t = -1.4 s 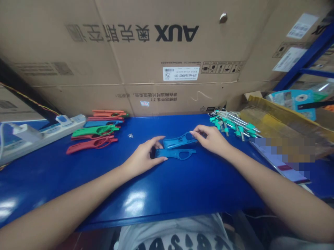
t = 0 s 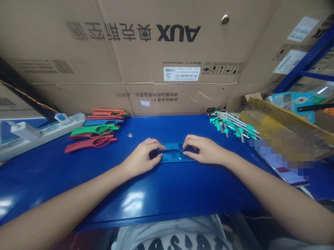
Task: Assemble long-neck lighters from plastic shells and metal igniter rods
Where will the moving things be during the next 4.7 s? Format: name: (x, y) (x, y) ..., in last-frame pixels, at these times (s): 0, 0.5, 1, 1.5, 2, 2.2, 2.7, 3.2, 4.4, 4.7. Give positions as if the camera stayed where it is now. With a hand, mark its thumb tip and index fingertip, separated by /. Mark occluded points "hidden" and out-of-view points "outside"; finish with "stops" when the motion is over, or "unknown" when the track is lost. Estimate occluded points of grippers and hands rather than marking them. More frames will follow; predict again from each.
blue lighter shell half, open inner side: (174, 158) (175, 157) (172, 157) (167, 156) (165, 155) (165, 155) (164, 155) stops
blue lighter shell half, smooth outer side: (171, 147) (160, 144) stops
metal igniter rod with green collar and white wires: hidden hidden (233, 118) (230, 112) (221, 123) (223, 125) (221, 123) (192, 143) (186, 153) (187, 153)
left hand: (161, 154)/(166, 151) (168, 163)/(172, 153) (165, 163)/(168, 155) (158, 162)/(161, 156) (154, 161)/(158, 154) (154, 160)/(158, 154) (152, 160)/(157, 154) (148, 161)/(152, 154) (161, 152)/(160, 152) (159, 151)/(163, 149)
right hand: (185, 154)/(184, 152) (231, 121)/(232, 118) (232, 123)/(235, 121) (229, 115)/(233, 115) (219, 125)/(218, 125) (221, 126)/(221, 126) (211, 124)/(217, 125) (187, 146)/(187, 146) (183, 157)/(181, 156) (183, 155)/(180, 155)

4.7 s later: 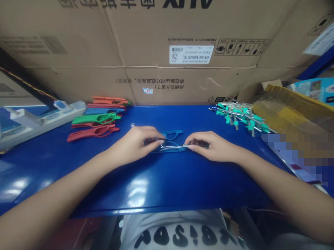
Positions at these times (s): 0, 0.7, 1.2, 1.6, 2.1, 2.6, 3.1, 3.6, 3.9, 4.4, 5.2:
metal igniter rod with green collar and white wires: (193, 145) (194, 145) (191, 149) (191, 150) (193, 146) (195, 146) (197, 146) (200, 147) (200, 147) (199, 147) (197, 149)
left hand: (163, 142)/(167, 140) (167, 144)/(170, 142) (170, 145)/(171, 143) (170, 146)/(171, 144) (162, 142)/(165, 142) (162, 144)/(166, 144) (166, 146)/(167, 145) (165, 147)/(169, 148) (165, 153)/(168, 147) (168, 153)/(174, 144) (172, 150)/(172, 152)
right hand: (189, 147)/(185, 147) (189, 148)/(189, 148) (186, 153)/(185, 151) (185, 156)/(183, 152) (189, 148)/(188, 147) (188, 148)/(188, 149) (191, 146)/(194, 150) (195, 147)/(198, 150) (196, 147)/(197, 150) (192, 148)/(196, 149) (189, 152)/(194, 152)

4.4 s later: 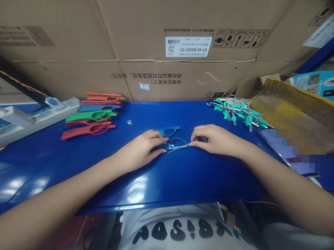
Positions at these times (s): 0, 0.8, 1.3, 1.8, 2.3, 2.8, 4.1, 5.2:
metal igniter rod with green collar and white wires: (197, 143) (195, 145) (195, 144) (194, 145) (193, 146) (193, 146) (192, 145) (189, 145)
left hand: (166, 150)/(171, 140) (170, 147)/(170, 148) (166, 146)/(172, 139) (166, 150)/(175, 149) stops
right hand: (190, 144)/(194, 145) (187, 148)/(192, 148) (188, 147)/(184, 142) (186, 151)/(183, 151) (185, 149)/(180, 149) (184, 151)/(181, 149) (187, 142)/(186, 142) (188, 149)/(184, 150)

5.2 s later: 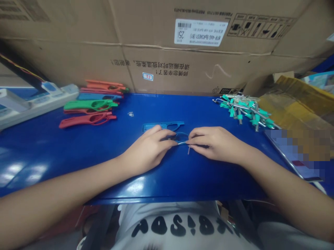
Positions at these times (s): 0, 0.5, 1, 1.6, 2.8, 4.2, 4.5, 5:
blue lighter shell half, open inner side: (176, 139) (176, 138) (176, 139) (175, 136) (174, 138) (173, 138) (173, 138) (169, 143)
metal igniter rod with green collar and white wires: (193, 141) (192, 140) (194, 140) (195, 139) (206, 138) stops
small green plastic trigger: hidden hidden hidden hidden (224, 110) (204, 122) (206, 125) (183, 139)
left hand: (170, 146)/(178, 145) (170, 146)/(178, 144) (170, 146)/(176, 147) (169, 145)/(176, 142) (167, 144)/(174, 142) (168, 142)/(174, 135) (168, 142)/(174, 134) (171, 146)/(175, 139)
right hand: (191, 146)/(186, 147) (191, 144)/(186, 145) (191, 145)/(186, 146) (191, 144)/(185, 141) (222, 112)/(222, 111) (205, 119)/(203, 122) (206, 121)/(207, 120) (189, 139)/(187, 141)

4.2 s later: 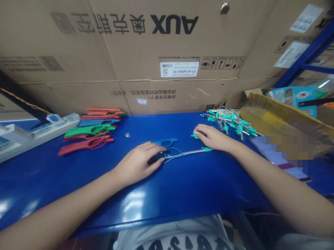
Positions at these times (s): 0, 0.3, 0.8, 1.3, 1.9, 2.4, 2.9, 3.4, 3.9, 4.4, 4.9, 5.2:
blue lighter shell half, open inner side: (167, 154) (167, 154) (164, 159) (164, 161) (165, 162) (163, 162) (164, 161) (163, 161) (164, 160) (164, 160) stops
metal igniter rod with green collar and white wires: (194, 151) (194, 151) (194, 151) (194, 151) hidden hidden (187, 160) (187, 160) stops
small green plastic trigger: (195, 136) (196, 139) (176, 154) (173, 159) (173, 159) (173, 160) (171, 163) (170, 161) stops
left hand: (163, 159)/(168, 152) (162, 159)/(168, 151) (165, 163)/(169, 156) (167, 166)/(170, 158) (168, 167)/(170, 159) (165, 168)/(170, 152) (169, 162)/(170, 159) (167, 162)/(168, 159) (168, 160)/(170, 156) (167, 159)/(170, 153) (163, 166)/(168, 162) (164, 166)/(170, 165)
right hand: (195, 133)/(194, 137) (196, 136)/(197, 134) (181, 154)/(179, 156) (179, 160)/(178, 163) (181, 160)/(180, 164) (181, 163)/(181, 165) (181, 166)/(178, 160) (182, 165)/(181, 162) (182, 162)/(178, 162) (182, 163)/(181, 163) (183, 164)/(180, 163) (183, 167)/(181, 166)

